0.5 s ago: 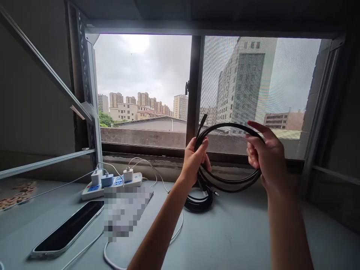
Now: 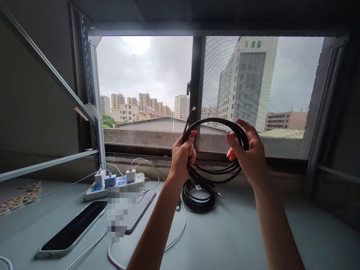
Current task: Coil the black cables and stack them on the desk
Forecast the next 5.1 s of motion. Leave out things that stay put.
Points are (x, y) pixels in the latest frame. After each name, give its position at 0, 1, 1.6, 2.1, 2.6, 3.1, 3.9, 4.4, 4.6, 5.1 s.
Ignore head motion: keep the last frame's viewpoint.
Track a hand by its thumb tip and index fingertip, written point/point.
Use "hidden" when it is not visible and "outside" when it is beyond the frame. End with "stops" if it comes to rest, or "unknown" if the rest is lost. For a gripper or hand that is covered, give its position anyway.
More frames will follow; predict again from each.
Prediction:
coiled black cable: (217, 150) (217, 149) (212, 156) (215, 161) (207, 163) (209, 163) (210, 166) (210, 167) (212, 165) (204, 162)
left hand: (196, 138)/(197, 133) (197, 134)/(188, 153) (198, 130)/(186, 152) (195, 136)/(200, 148) (190, 132)/(193, 125) (200, 134)/(203, 133) (201, 134)/(211, 142) (205, 138)/(210, 146) (208, 137)/(211, 148) (200, 136)/(194, 151)
right hand: (225, 135)/(233, 122) (228, 133)/(231, 130) (225, 137)/(219, 128) (223, 138)/(223, 134) (215, 141)/(216, 128) (216, 140)/(220, 125) (214, 140)/(213, 136) (215, 140)/(215, 140) (215, 139)/(218, 139) (209, 140)/(211, 140)

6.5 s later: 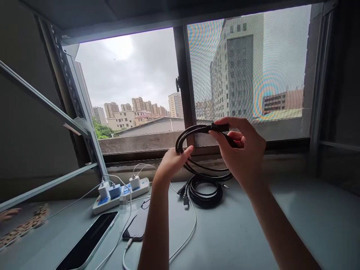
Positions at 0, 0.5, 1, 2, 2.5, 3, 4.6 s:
coiled black cable: (207, 152) (205, 155) (205, 166) (205, 185) (203, 186) (203, 186) (206, 185)
left hand: (193, 148)/(190, 161) (189, 153)/(187, 160) (191, 166)/(187, 170) (188, 180)/(184, 182) unknown
right hand: (213, 130)/(213, 126) (211, 138)/(210, 130) (212, 153)/(211, 149) (213, 173)/(215, 170) (218, 179)/(220, 178) (217, 171)/(220, 171) (217, 177)/(219, 175)

